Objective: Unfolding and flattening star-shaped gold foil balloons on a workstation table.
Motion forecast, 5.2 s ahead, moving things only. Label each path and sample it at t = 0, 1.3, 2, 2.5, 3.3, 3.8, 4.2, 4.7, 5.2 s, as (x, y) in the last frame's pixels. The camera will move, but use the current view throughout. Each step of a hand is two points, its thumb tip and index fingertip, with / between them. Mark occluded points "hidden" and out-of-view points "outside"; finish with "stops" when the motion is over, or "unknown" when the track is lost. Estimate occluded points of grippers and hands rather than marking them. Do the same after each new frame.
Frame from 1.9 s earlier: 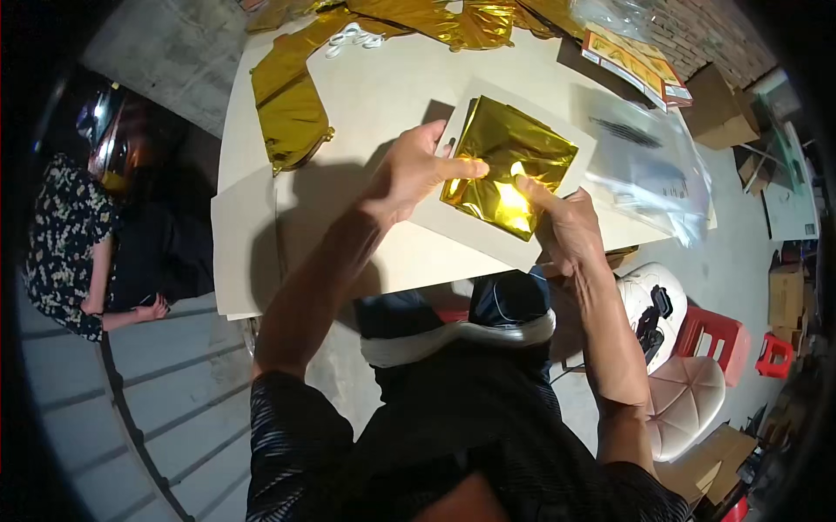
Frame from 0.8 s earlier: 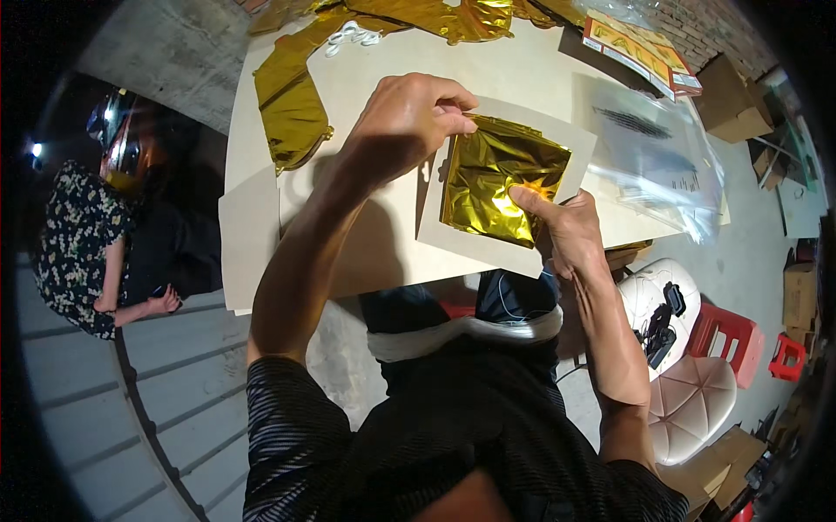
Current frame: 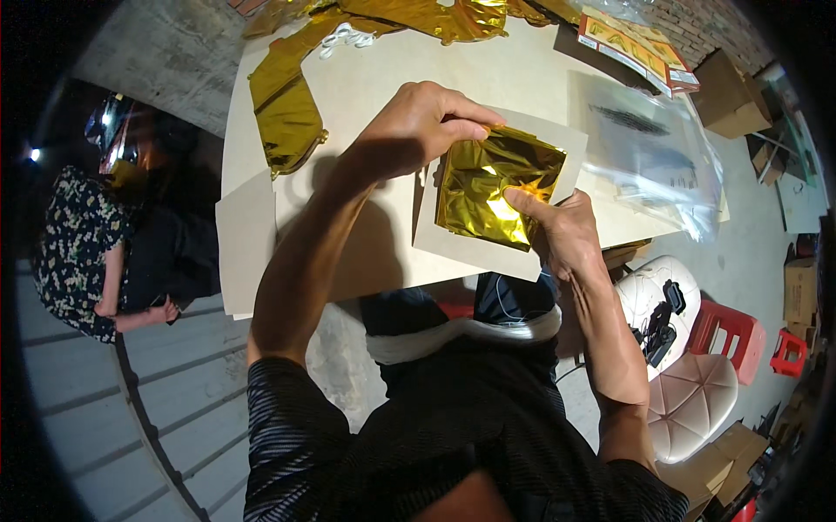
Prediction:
folded gold foil balloon on backing card: (500, 187) (507, 197) (510, 197) (534, 180) (529, 188) (543, 189) (593, 223) (611, 230) (602, 251)
left hand: (485, 130)/(502, 120) (515, 138)/(514, 129) (504, 143)/(480, 106) (464, 218)/(481, 173) (479, 199)/(496, 172) (494, 214)/(519, 157) (533, 227)/(568, 199) (565, 226)/(584, 211) (579, 195)/(583, 192)
right hand: (507, 196)/(512, 177) (517, 183)/(517, 175) (520, 188)/(525, 179) (552, 173)/(554, 163) (547, 188)/(542, 173) (558, 190)/(553, 175) (608, 226)/(606, 207) (625, 236)/(619, 221) (617, 260)/(613, 248)

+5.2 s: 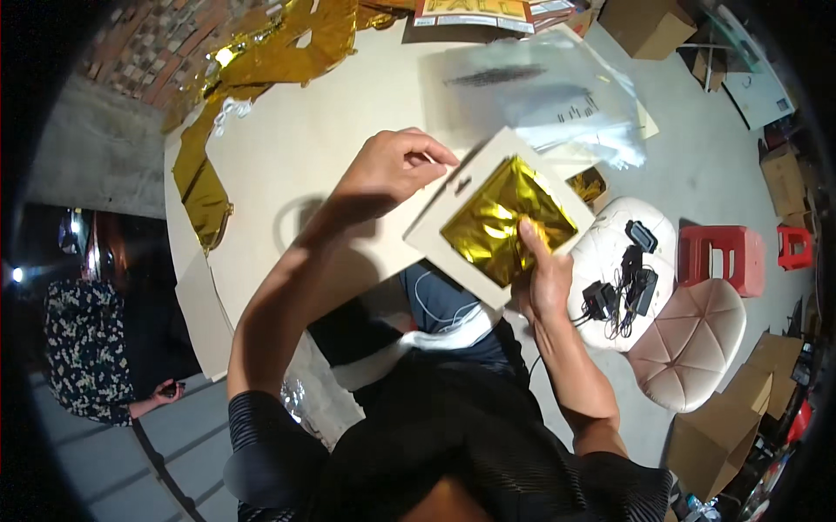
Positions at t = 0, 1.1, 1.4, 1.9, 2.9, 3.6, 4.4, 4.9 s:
folded gold foil balloon on backing card: (508, 221) (521, 252) (520, 259) (491, 220) (457, 268) (478, 244) (481, 239) (469, 243)
clear plastic bag with printed text: (525, 100) (521, 99) (476, 111) (349, 207) (353, 194) (364, 204) (370, 203) (366, 208)
left hand: (446, 177)/(455, 170) (487, 123)/(493, 116) (425, 140)/(428, 137) (380, 222)/(373, 208) (394, 194)/(392, 189) (381, 243)/(384, 231) (387, 263)/(390, 252) (398, 253)/(398, 240)
right hand: (524, 224)/(524, 213) (536, 257)/(544, 240) (541, 264)/(550, 247) (510, 225)/(521, 210) (474, 256)/(479, 253) (490, 243)/(494, 232) (489, 238)/(497, 229) (474, 243)/(479, 232)

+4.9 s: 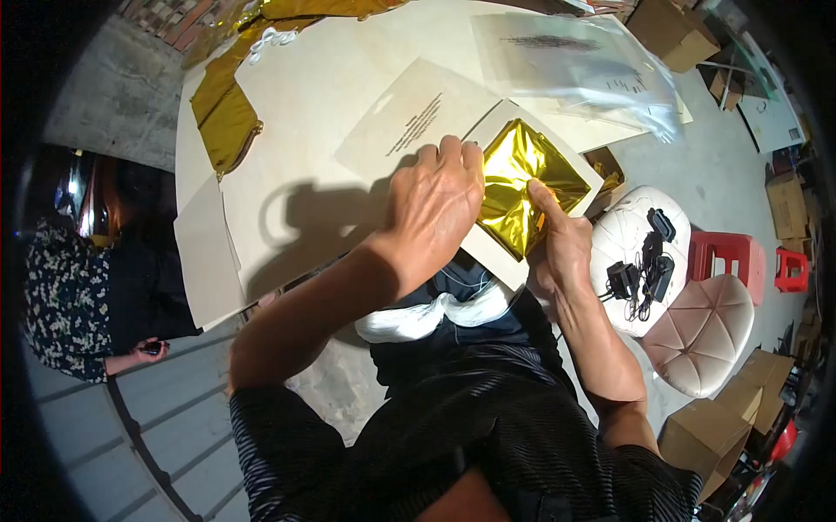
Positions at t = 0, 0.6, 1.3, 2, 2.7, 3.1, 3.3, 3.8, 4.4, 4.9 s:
folded gold foil balloon on backing card: (525, 187) (523, 191) (514, 196) (524, 189) (499, 191) (493, 192) (491, 192) (492, 190) (481, 184) (472, 184)
left hand: (458, 182)/(461, 166) (478, 157)/(480, 152) (481, 134)/(484, 128) (473, 187)/(474, 177) (438, 183)/(472, 157) (460, 171)/(465, 161) (462, 171)/(466, 162) (469, 169)/(478, 152) (462, 162)/(462, 146) (473, 152)/(474, 134)
right hand: (535, 184)/(533, 179) (529, 189)/(527, 180) (522, 191)/(519, 186) (531, 189)/(527, 181) (539, 207)/(527, 224) (528, 213)/(523, 241) (511, 226)/(503, 254) (504, 227)/(495, 252) (500, 223)/(491, 250) (488, 221)/(481, 247)

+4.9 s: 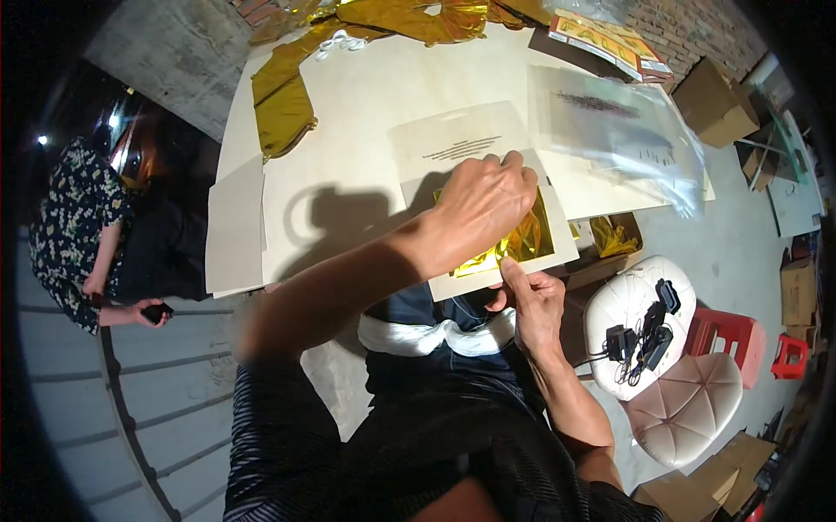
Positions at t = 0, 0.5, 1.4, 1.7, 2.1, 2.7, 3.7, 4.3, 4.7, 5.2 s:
folded gold foil balloon on backing card: (496, 224) (487, 224) (490, 222) (488, 225) (482, 226) (470, 230) (485, 215) (464, 231) (459, 231) (453, 231)
clear plastic bag with printed text: (464, 157) (454, 155) (451, 159) (451, 157) (449, 157) (436, 160) (454, 157) (425, 163) (420, 164) (417, 165)
left hand: (504, 196)/(509, 179) (504, 191)/(506, 182) (491, 203)/(487, 198) (499, 193)/(502, 185) (500, 200)/(506, 187) (488, 192)/(495, 184) (433, 207)/(437, 201) (478, 194)/(479, 189) (474, 203)/(474, 197) (470, 197)/(470, 194)
right hand: (504, 262)/(492, 284) (499, 261)/(486, 285) (502, 261)/(490, 282) (499, 261)/(487, 280) (495, 260)/(481, 280) (483, 262)/(470, 282) (495, 254)/(480, 272) (479, 263)/(467, 283) (477, 261)/(466, 280) (502, 244)/(489, 263)

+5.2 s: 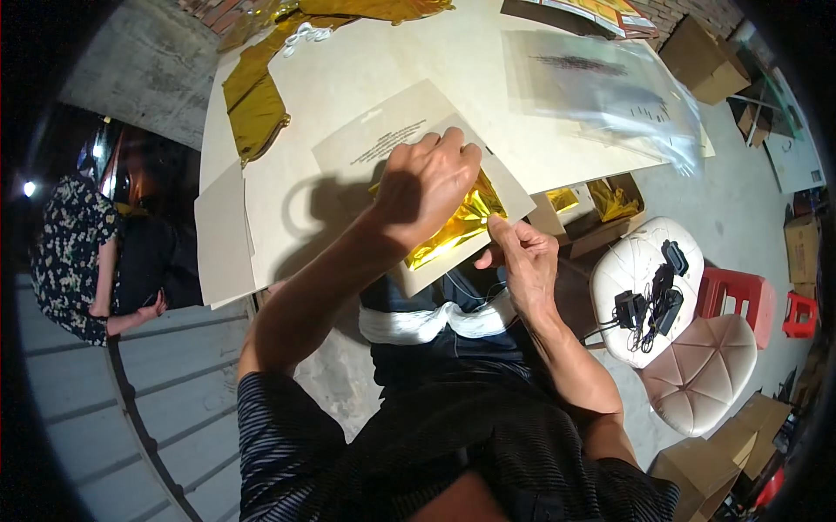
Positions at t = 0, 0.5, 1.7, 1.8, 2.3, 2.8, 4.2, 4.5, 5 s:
folded gold foil balloon on backing card: (441, 210) (438, 206) (442, 188) (439, 188) (448, 189) (444, 185) (431, 176) (433, 177) (428, 188)
clear plastic bag with printed text: (395, 146) (398, 140) (405, 144) (405, 142) (410, 143) (397, 148) (400, 132) (402, 131) (395, 158)
left hand: (455, 173)/(454, 169) (462, 170)/(461, 167) (445, 186)/(442, 173) (447, 192)/(445, 180) (410, 201)/(410, 191) (398, 195)/(397, 188) (360, 217)/(344, 182) (348, 210)/(345, 183) (362, 249)/(369, 217)
right hand: (495, 218)/(483, 240) (487, 221)/(480, 248) (498, 210)/(489, 235) (495, 211)/(486, 236) (503, 207)/(492, 224) (486, 217)/(475, 236) (452, 219)/(448, 236) (454, 220)/(449, 237) (455, 222)/(453, 242)

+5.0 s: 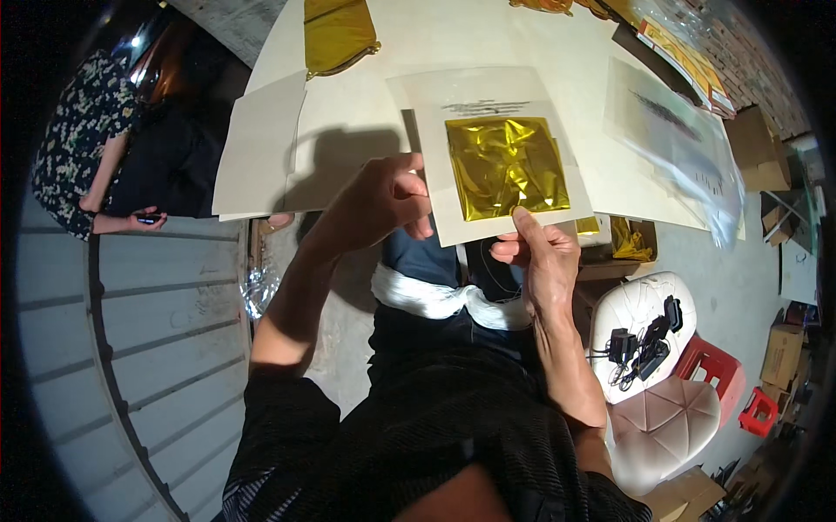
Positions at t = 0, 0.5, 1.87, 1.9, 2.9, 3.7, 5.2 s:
folded gold foil balloon on backing card: (506, 168) (486, 181) (464, 189) (464, 190) (463, 184) (464, 179) (437, 182)
clear plastic bag with printed text: (483, 127) (473, 141) (466, 149) (465, 150) (455, 149) (459, 161) (436, 168)
left hand: (423, 204)/(436, 175) (397, 249)/(401, 239) (485, 244)/(497, 246) (487, 246)/(499, 245) (447, 239)/(463, 243) (443, 238)/(457, 233) (469, 243)/(484, 241)
right hand: (521, 211)/(510, 229) (548, 244)/(528, 237) (528, 227)/(521, 223) (527, 228)/(520, 224) (514, 223)/(510, 219) (473, 242)/(470, 236) (504, 252)/(496, 240)

